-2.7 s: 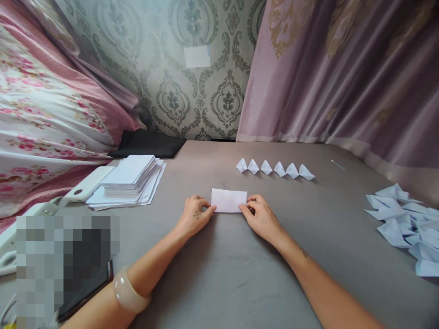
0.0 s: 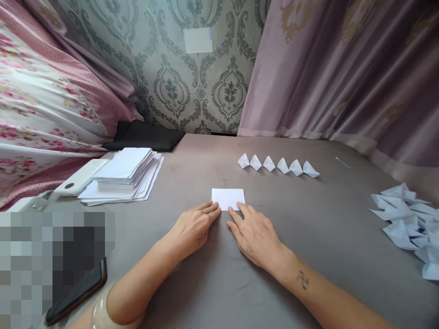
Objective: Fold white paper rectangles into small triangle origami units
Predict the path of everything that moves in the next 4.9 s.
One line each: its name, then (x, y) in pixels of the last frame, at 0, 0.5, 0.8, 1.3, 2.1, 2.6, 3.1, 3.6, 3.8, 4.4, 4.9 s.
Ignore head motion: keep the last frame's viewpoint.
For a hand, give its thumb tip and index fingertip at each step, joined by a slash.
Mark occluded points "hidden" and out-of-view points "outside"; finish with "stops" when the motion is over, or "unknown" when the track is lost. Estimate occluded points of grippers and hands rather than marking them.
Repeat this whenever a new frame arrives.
left hand: (207, 223)/(224, 212) (225, 213)/(220, 210) (228, 207)/(225, 209) (215, 200)/(217, 201) (217, 211)/(222, 210) (220, 205)/(221, 209) (220, 199)/(219, 208) (221, 198)/(217, 208) stops
right hand: (230, 222)/(228, 208) (249, 213)/(245, 217) (256, 201)/(251, 208) (241, 203)/(242, 194) (254, 218)/(237, 211) (242, 206)/(240, 212) (240, 199)/(242, 208) stops

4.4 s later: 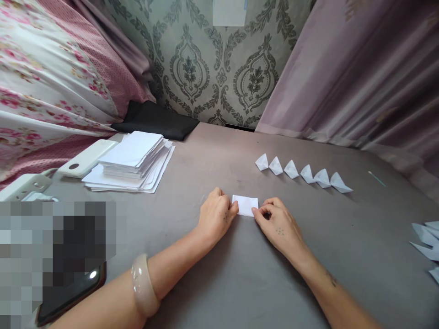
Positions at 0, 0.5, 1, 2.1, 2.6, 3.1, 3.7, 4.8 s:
left hand: (235, 202)/(229, 213) (235, 204)/(228, 210) (236, 206)/(237, 207) (232, 211)/(232, 199) (237, 217)/(235, 211) (231, 218)/(238, 216) (229, 219)/(235, 217) (238, 210)/(238, 217)
right hand: (255, 209)/(259, 220) (254, 209)/(260, 219) (256, 214)/(246, 212) (251, 227)/(255, 221) (254, 218)/(260, 210) (256, 219)/(246, 216) (259, 222)/(249, 218) (258, 209)/(257, 215)

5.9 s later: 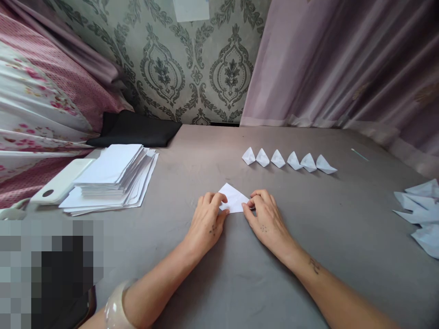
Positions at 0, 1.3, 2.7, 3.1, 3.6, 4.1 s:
left hand: (224, 210)/(227, 204) (225, 210)/(217, 195) (220, 216)/(234, 214) (220, 217)/(234, 213) (225, 217)/(239, 212) (233, 212)/(234, 215)
right hand: (245, 204)/(248, 209) (238, 217)/(233, 206) (251, 213)/(230, 207) (249, 214)/(231, 210) (248, 214)/(230, 209) (254, 218)/(234, 217)

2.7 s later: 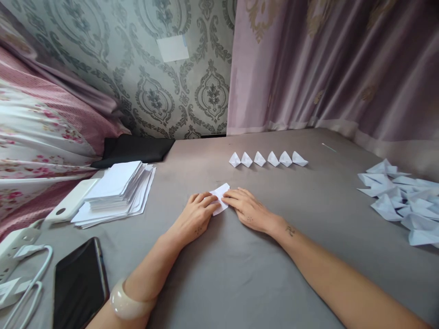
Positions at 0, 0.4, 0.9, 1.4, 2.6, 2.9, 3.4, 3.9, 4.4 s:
left hand: (211, 210)/(223, 208) (211, 211)/(224, 207) (216, 210)/(227, 205) (222, 206)/(224, 209) (222, 201)/(218, 203) (215, 198)/(214, 202) (215, 197)/(214, 202) (215, 197)/(214, 201) (206, 191)/(206, 191)
right hand: (237, 204)/(220, 202) (236, 206)/(221, 205) (235, 206)/(220, 204) (240, 208)/(224, 210) (242, 209)/(223, 209) (239, 209)/(223, 211) (241, 210)/(223, 210) (239, 210)/(221, 209) (232, 216)/(224, 215)

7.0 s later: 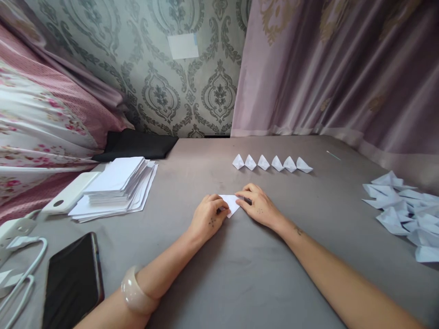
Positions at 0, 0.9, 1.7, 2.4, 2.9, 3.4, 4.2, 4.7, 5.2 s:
left hand: (227, 211)/(230, 211) (230, 211)/(226, 198) (224, 201)/(225, 203) (210, 210)/(222, 211) (220, 205)/(220, 208) (223, 199)/(223, 196) (225, 201)/(222, 203) (221, 202)/(219, 205) (221, 206)/(218, 208)
right hand: (239, 200)/(235, 196) (234, 202)/(230, 197) (238, 204)/(230, 206) (244, 210)/(237, 211) (231, 212)/(229, 203) (245, 204)/(247, 214) (243, 200)/(240, 199) (247, 198)/(244, 204) (242, 204)/(242, 209)

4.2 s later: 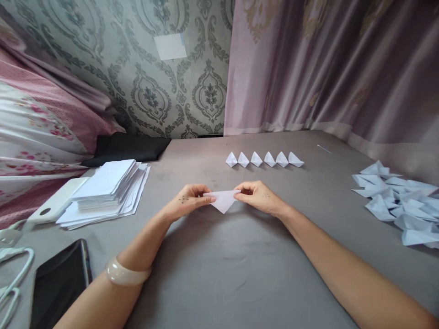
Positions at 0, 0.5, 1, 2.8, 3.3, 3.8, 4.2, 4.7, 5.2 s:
white origami paper sheet: (223, 200) (223, 195) (223, 198) (225, 199) (223, 197) (222, 198) (225, 198) (224, 186) (227, 188)
left hand: (217, 198)/(215, 200) (213, 200)/(211, 202) (214, 203)/(211, 206) (210, 204)/(225, 202) (219, 212)/(224, 210) (210, 221)/(214, 222) (221, 207)/(217, 205) (216, 191)/(219, 196) (219, 199)/(224, 202)
right hand: (235, 196)/(232, 196) (239, 194)/(236, 201) (235, 200)/(236, 205) (239, 201)/(246, 204) (235, 206)/(223, 205) (228, 215)/(224, 204) (242, 207)/(238, 210) (242, 184)/(240, 180) (232, 189)/(238, 187)

